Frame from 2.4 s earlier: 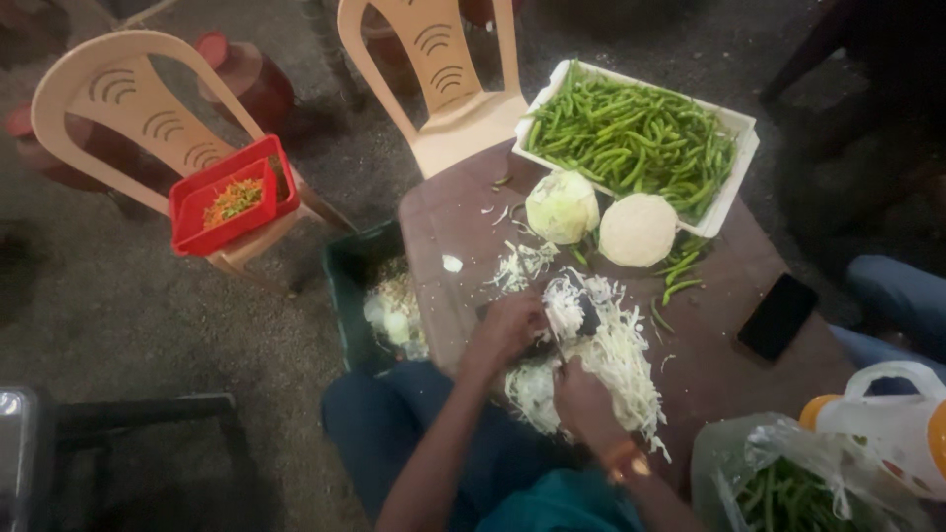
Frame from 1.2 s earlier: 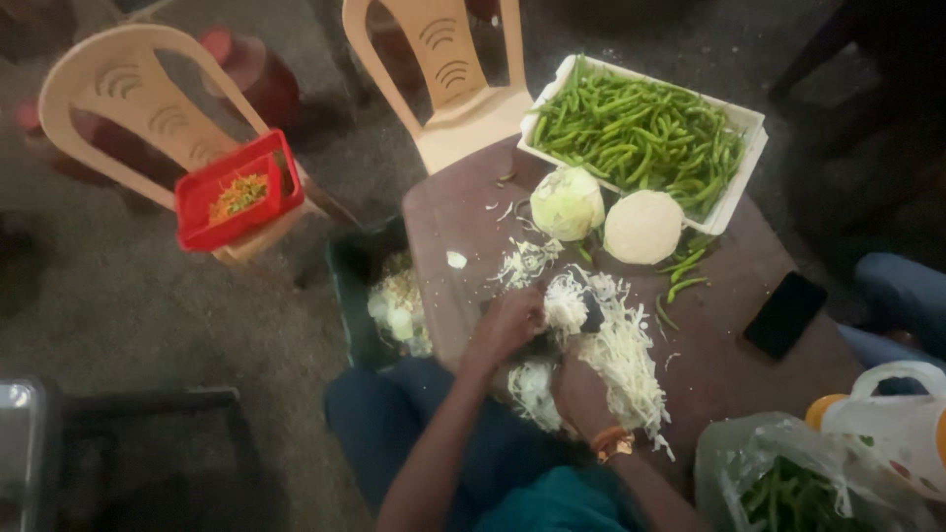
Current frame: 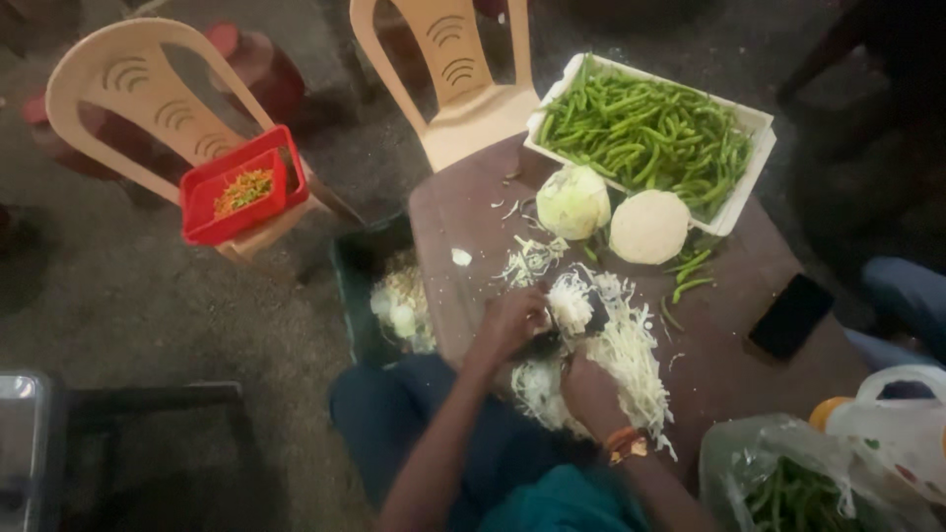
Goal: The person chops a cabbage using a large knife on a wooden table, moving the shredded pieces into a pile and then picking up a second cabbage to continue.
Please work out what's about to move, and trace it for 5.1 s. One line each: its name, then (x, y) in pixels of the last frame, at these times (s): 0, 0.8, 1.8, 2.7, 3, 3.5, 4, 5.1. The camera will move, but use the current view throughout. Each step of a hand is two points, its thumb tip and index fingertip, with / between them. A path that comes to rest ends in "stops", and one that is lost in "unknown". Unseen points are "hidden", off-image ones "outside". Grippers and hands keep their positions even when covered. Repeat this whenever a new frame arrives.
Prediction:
large knife: (560, 334) (557, 332) (547, 324) (549, 338) (546, 319) (547, 311) (572, 324) (556, 330)
right hand: (564, 363)/(580, 353) (569, 376)/(584, 370) (562, 367)/(575, 358) (548, 365)/(560, 355) (561, 373)/(577, 373) (562, 370)/(575, 362) (581, 378)/(594, 377) (557, 359)/(572, 343)

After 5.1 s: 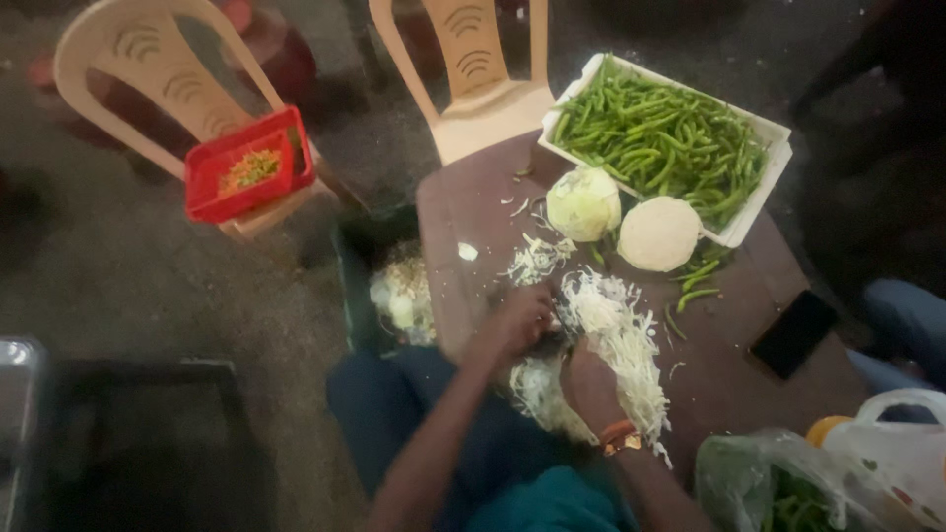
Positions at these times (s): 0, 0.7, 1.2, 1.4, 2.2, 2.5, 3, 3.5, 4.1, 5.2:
right hand: (565, 356)/(581, 341) (567, 354)/(579, 345) (575, 359)/(583, 345) (571, 351)/(584, 345) (577, 372)/(590, 369) (566, 348)/(577, 342) (563, 355)/(576, 335) (563, 357)/(572, 340) stops

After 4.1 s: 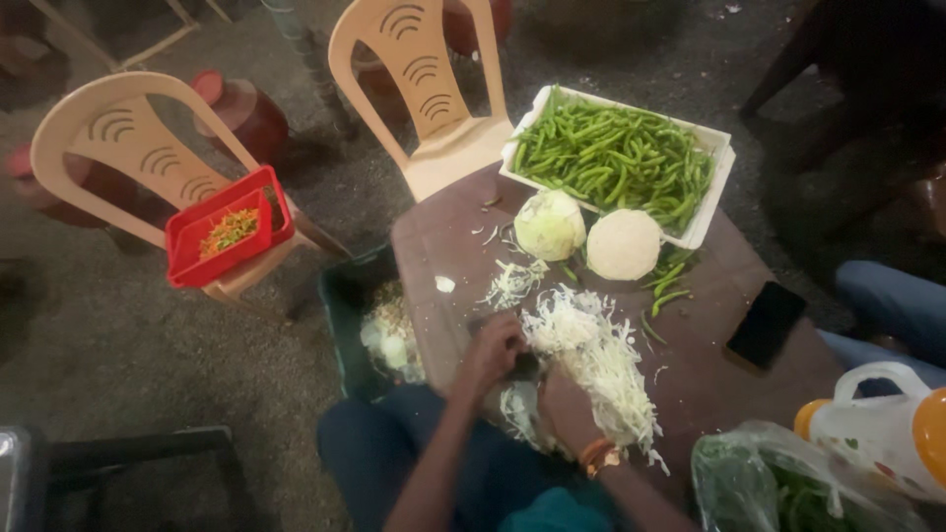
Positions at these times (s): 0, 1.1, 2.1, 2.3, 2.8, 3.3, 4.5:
large knife: (531, 349) (529, 347) (527, 353) (526, 342) (517, 334) (591, 321) (629, 277)
pile of shredded cabbage: (597, 371) (597, 371) (597, 371) (597, 371) (597, 371) (573, 385) (598, 387)
left hand: (516, 342)/(517, 340) (514, 340)/(519, 337) (510, 349)/(516, 344) (508, 355)/(517, 346) (511, 350)/(514, 343) (577, 355)/(544, 296) (558, 341)/(551, 310)
right hand: (542, 381)/(553, 368) (541, 384)/(552, 366) (538, 390)/(547, 382) (549, 393)/(561, 388) (545, 395)/(557, 387) (604, 398)/(619, 383) (650, 356)/(664, 343)

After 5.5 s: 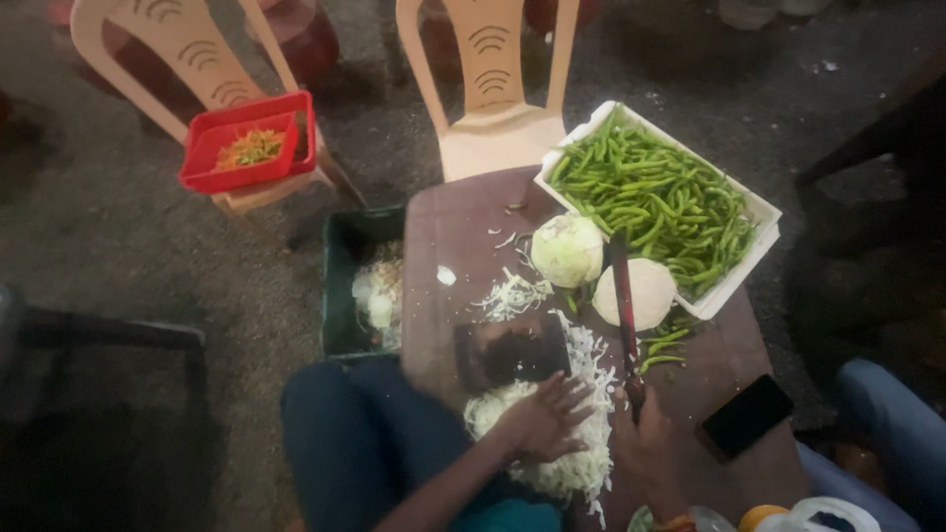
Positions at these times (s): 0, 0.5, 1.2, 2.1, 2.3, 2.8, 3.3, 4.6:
large knife: (625, 313) (606, 407) hidden hidden hidden hidden hidden hidden
pile of shredded cabbage: (553, 432) (532, 408) stops
pale green cabbage half: (566, 250) (566, 250) (560, 243) (502, 232) (446, 252) (379, 279) (392, 286) (384, 287)
left hand: (587, 449)/(593, 404) (540, 366)/(537, 344) (511, 343)/(507, 322) (448, 314)/(461, 302) (396, 304)/(427, 288) (333, 306)/(369, 284) (347, 309)/(375, 290) (306, 316)/(357, 285)
right hand: (618, 391)/(627, 387) (596, 416)/(618, 400) (547, 272)/(600, 239) (483, 260)/(517, 220) (433, 293)/(446, 242) (379, 303)/(382, 272) (396, 291)/(399, 282) (378, 275)/(374, 275)

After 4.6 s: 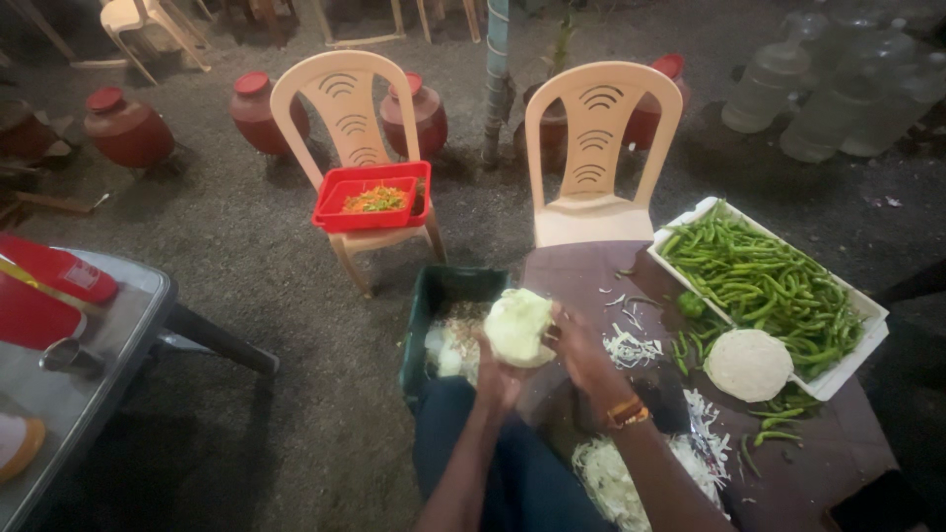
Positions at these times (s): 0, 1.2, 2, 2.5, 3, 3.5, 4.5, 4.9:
pale green cabbage half: (520, 327) (539, 341) (540, 343) (541, 347) (531, 343) (509, 337) (524, 344) (535, 355)
pale outer cabbage leaf: hidden hidden hidden hidden (557, 358) (550, 428) hidden hidden
left hand: (473, 334)/(513, 316) (519, 346)/(534, 331) (503, 339)/(536, 332) (502, 340)/(535, 330) (485, 335)/(519, 320) (470, 339)/(495, 323) (471, 348)/(508, 324) (483, 346)/(531, 332)
right hand: (555, 305)/(541, 307) (533, 301)/(537, 298) (545, 312)/(548, 298) (542, 317)/(547, 301) (549, 339)/(548, 319) (559, 344)/(561, 337) (560, 306)/(535, 325) (568, 273)/(541, 305)

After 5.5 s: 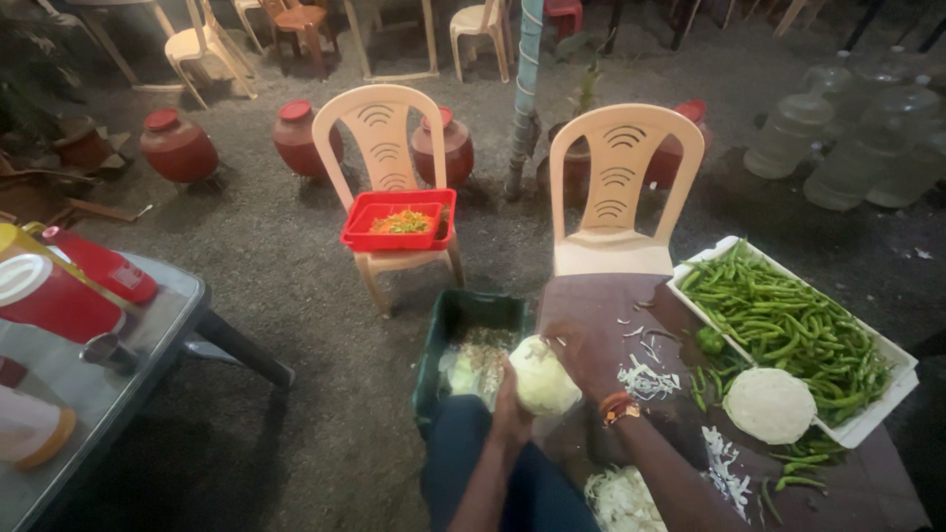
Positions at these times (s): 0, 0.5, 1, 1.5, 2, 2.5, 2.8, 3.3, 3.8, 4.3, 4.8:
large knife: hidden hidden hidden hidden hidden hidden hidden (731, 497) (728, 502) (716, 493) (704, 484)
pale green cabbage half: (544, 375) (541, 372) (538, 369) (535, 371) (515, 348) (529, 358) (493, 346) (623, 417) (644, 438) (643, 448) (638, 444)
blemished outer cabbage leaf: hidden hidden (545, 338) (591, 304) hidden hidden hidden hidden hidden hidden hidden
left hand: (504, 362)/(537, 350) (497, 362)/(531, 348) (483, 363)/(527, 350) (506, 365)/(526, 356) (501, 353)/(520, 354) (530, 372)/(504, 345) (464, 352)/(485, 346) (608, 404)/(595, 401) (629, 411)/(607, 406) (623, 415)/(622, 392) (617, 412)/(622, 383)
right hand: (547, 340)/(550, 336) (547, 337)/(547, 332) (555, 324)/(550, 323) (619, 270)/(618, 267) (526, 346)/(512, 319) (567, 324)/(534, 316) (654, 336)/(611, 322) outside/(770, 525) outside outside (707, 514)/(717, 517)

